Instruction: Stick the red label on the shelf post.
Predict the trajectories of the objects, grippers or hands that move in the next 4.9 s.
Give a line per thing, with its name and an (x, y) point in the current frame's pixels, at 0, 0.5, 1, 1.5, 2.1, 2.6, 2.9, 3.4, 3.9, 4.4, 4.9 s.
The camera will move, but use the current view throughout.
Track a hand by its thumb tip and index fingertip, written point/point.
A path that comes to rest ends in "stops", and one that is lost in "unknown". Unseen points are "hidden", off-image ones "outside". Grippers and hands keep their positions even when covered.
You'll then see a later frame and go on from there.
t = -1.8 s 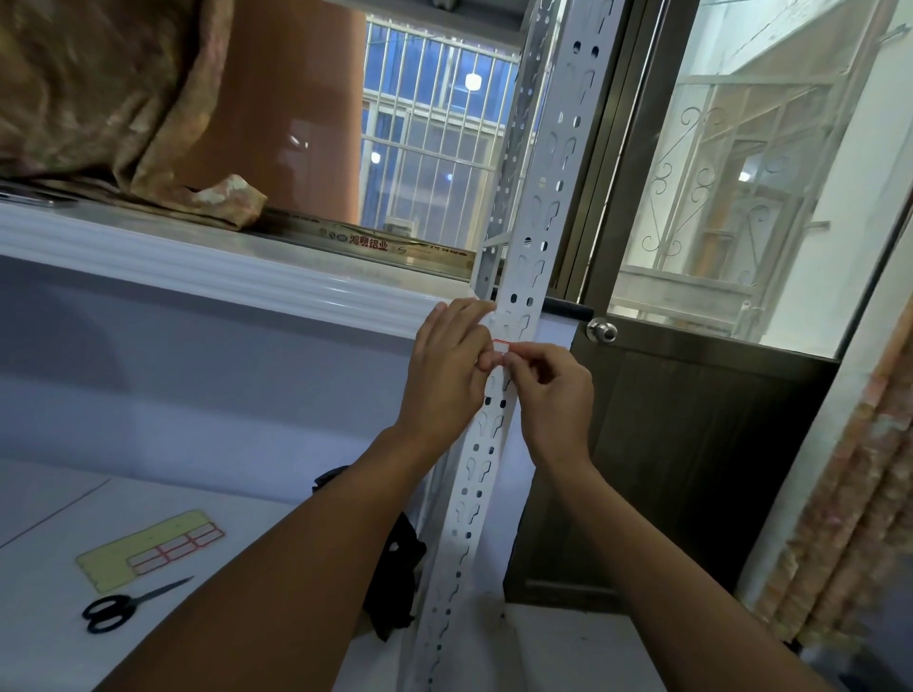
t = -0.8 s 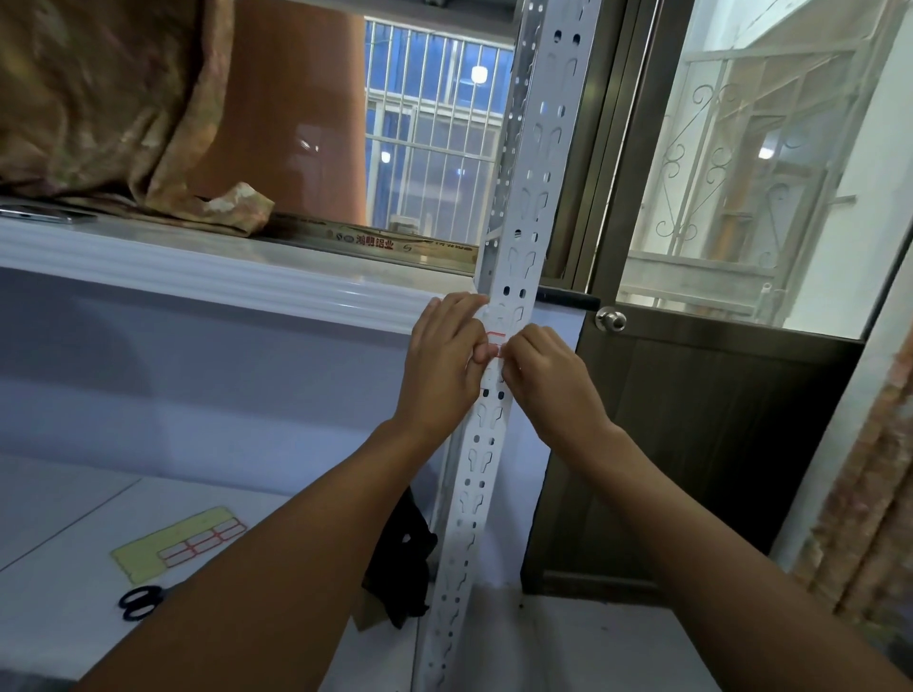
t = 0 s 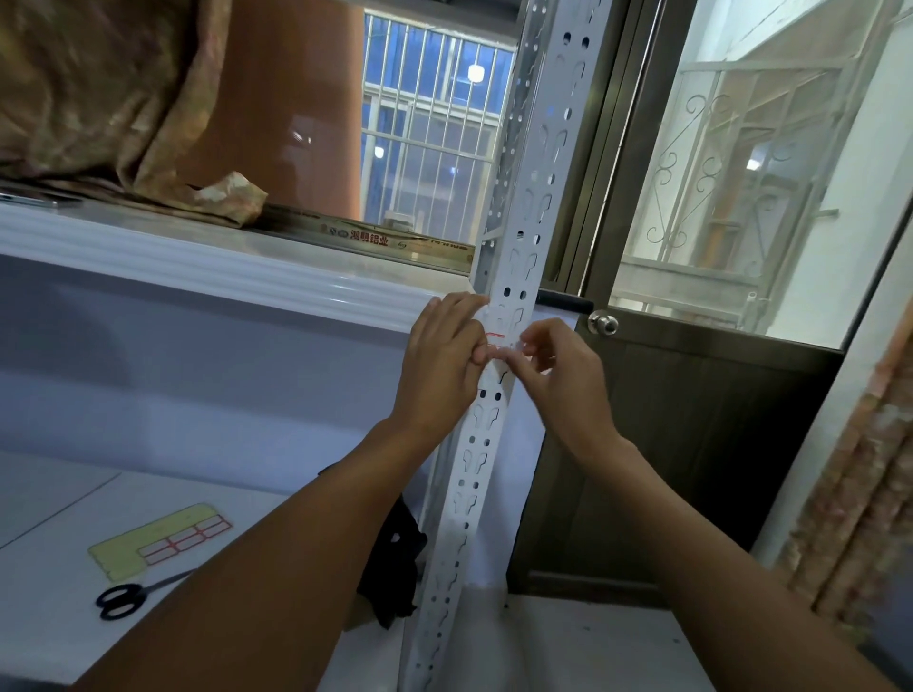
left hand: (481, 344)/(478, 350) (486, 343)/(477, 350) (489, 343)/(478, 349) (490, 345)/(479, 347) (494, 346)/(482, 351) (485, 341)/(488, 342) (493, 340)/(485, 346) (499, 351)/(492, 336) (501, 355)/(501, 354) (499, 349)/(483, 353) (487, 350)/(486, 353)
right hand: (501, 349)/(523, 344) (537, 347)/(534, 358) (516, 379)/(531, 396) (519, 375)/(520, 370) (511, 363)/(514, 356) (518, 367)/(514, 358) (516, 364)/(518, 360) (514, 364)/(513, 358) (509, 367)/(511, 359) (508, 374)/(510, 363) (511, 365)/(514, 368)

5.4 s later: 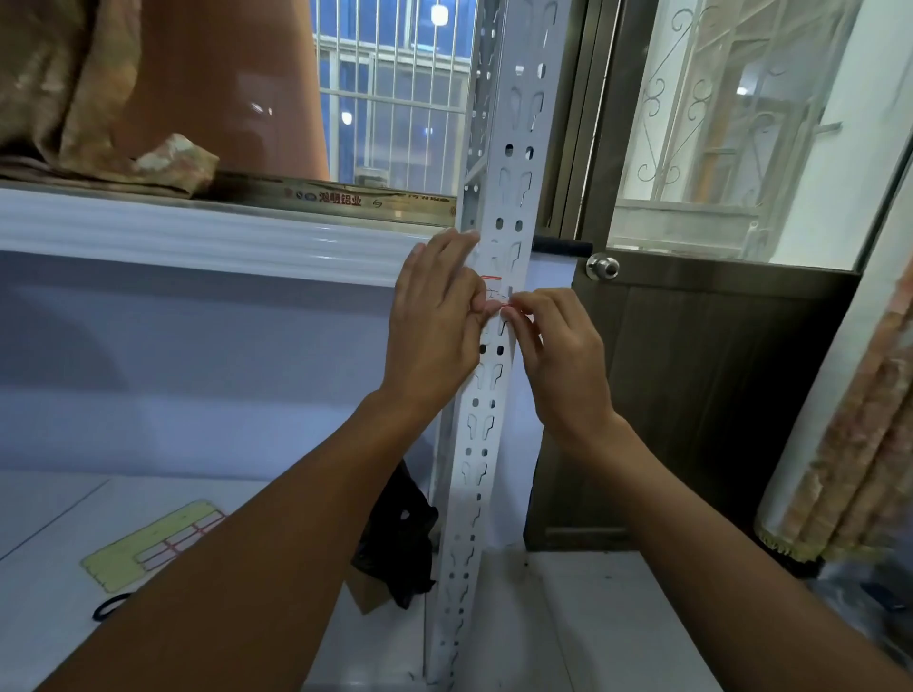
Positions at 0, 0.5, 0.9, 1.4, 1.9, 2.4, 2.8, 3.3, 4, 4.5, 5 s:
left hand: (487, 300)/(473, 294) (488, 298)/(474, 298) (491, 300)/(473, 295) (483, 303)/(475, 299) (483, 306)/(476, 298) (470, 307)/(465, 300) (481, 309)/(476, 305) (484, 306)/(474, 302) (479, 306)/(475, 302) (491, 301)/(471, 291) (500, 304)/(471, 286)
right hand: (510, 314)/(518, 301) (504, 310)/(513, 309) (515, 331)/(538, 345) (507, 313)/(510, 293) (503, 301)/(502, 296) (491, 318)/(495, 314) (511, 327)/(512, 301) (509, 325)/(506, 315) (501, 305)/(510, 304) (510, 313)/(526, 320) (511, 328)/(511, 302)

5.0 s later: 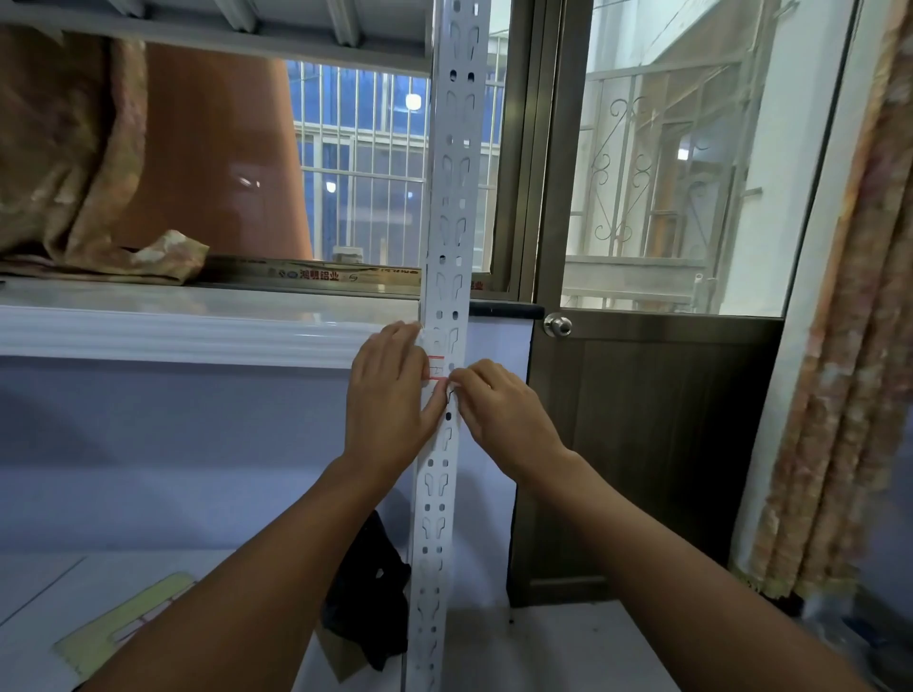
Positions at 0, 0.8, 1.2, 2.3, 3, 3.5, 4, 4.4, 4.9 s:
right hand: (455, 398)/(454, 376) (451, 375)/(458, 378) (448, 384)/(462, 391) (452, 374)/(459, 396) (455, 374)/(460, 400) (455, 385)/(449, 399) (456, 380)/(454, 400) (460, 386)/(458, 397) (464, 374)/(462, 390)

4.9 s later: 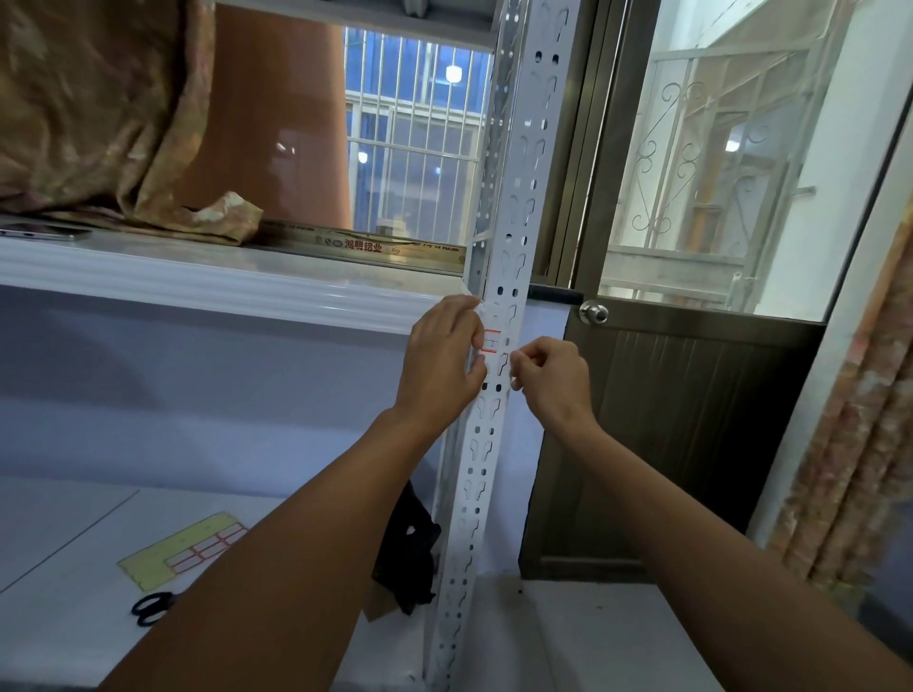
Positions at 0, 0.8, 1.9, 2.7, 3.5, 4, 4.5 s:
left hand: (488, 357)/(478, 345) (487, 357)/(478, 347) (476, 360)/(477, 345) (475, 364)/(478, 340) (491, 338)/(475, 317) (487, 340)/(473, 319) (482, 344)/(481, 329)
right hand: (518, 349)/(515, 364) (507, 349)/(514, 372) (522, 348)/(519, 369) (510, 356)/(520, 373) (497, 376)/(491, 359) (500, 337)/(502, 341) (502, 335)/(499, 338)

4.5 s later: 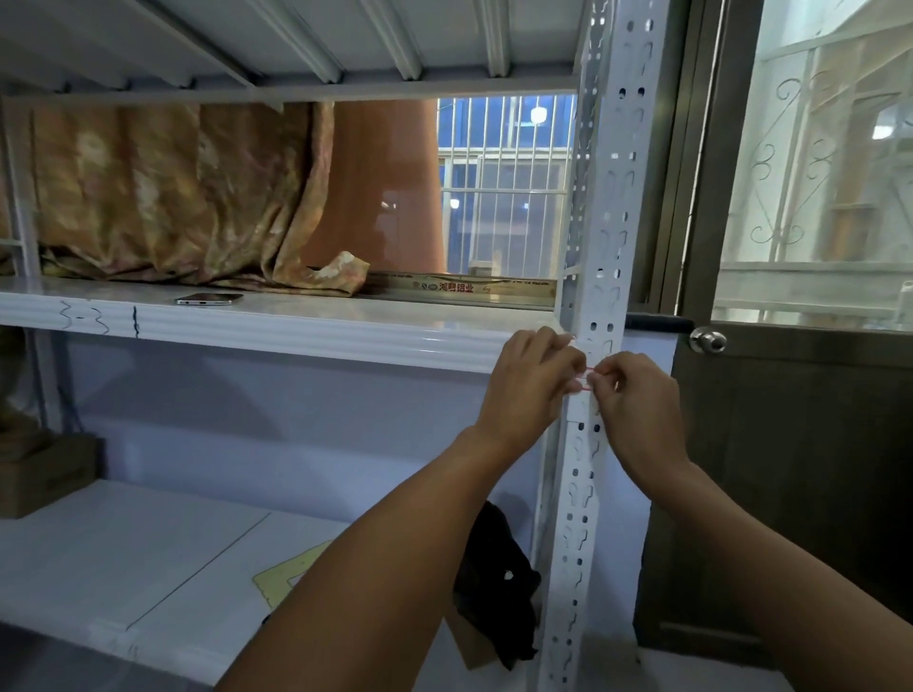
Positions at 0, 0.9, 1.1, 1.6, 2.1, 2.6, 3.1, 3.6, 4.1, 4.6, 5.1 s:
right hand: (598, 372)/(595, 375) (603, 371)/(593, 374) (603, 370)/(594, 382) (580, 372)/(592, 385) (595, 380)/(591, 376) (591, 376)/(593, 382) (592, 375)/(593, 377) (587, 368)/(595, 375) (594, 405)/(608, 404) (590, 394)/(593, 375) (600, 430)/(604, 426)

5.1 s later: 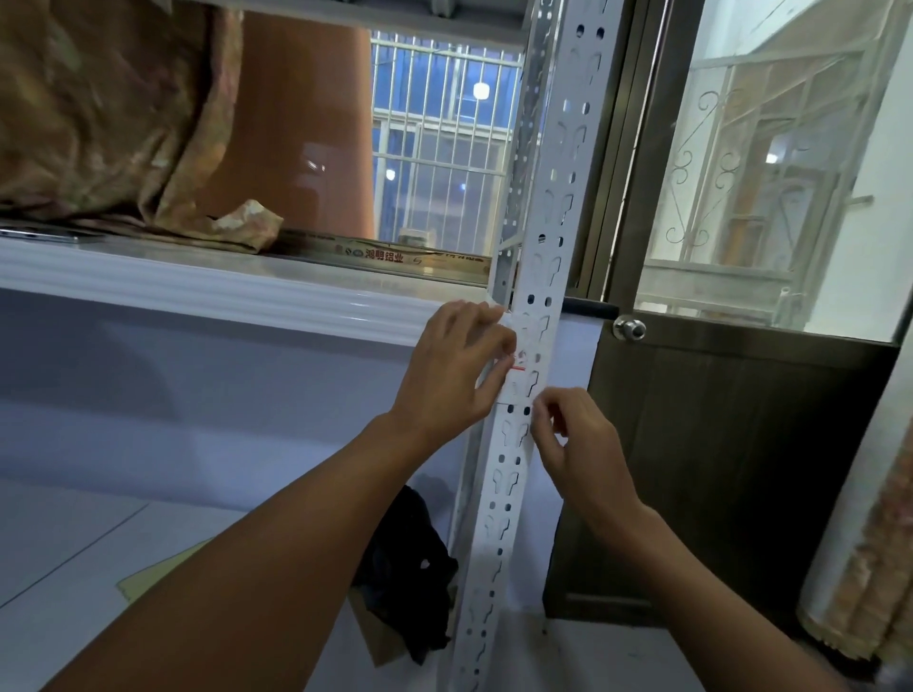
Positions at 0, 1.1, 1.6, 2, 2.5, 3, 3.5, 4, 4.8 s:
left hand: (506, 361)/(502, 345) (503, 348)/(498, 346) (498, 397)/(485, 390) (502, 390)/(494, 392) (499, 350)/(498, 339) (492, 364)/(499, 359) (484, 366)/(500, 345) (495, 363)/(506, 348) (501, 354)/(507, 351)
right hand: (530, 413)/(534, 409) (526, 425)/(538, 427) (526, 398)/(529, 391) (517, 362)/(516, 348) (517, 362)/(512, 356) (534, 381)/(536, 363) (528, 369)/(521, 360) (532, 369)/(529, 362) (528, 372)/(521, 345)

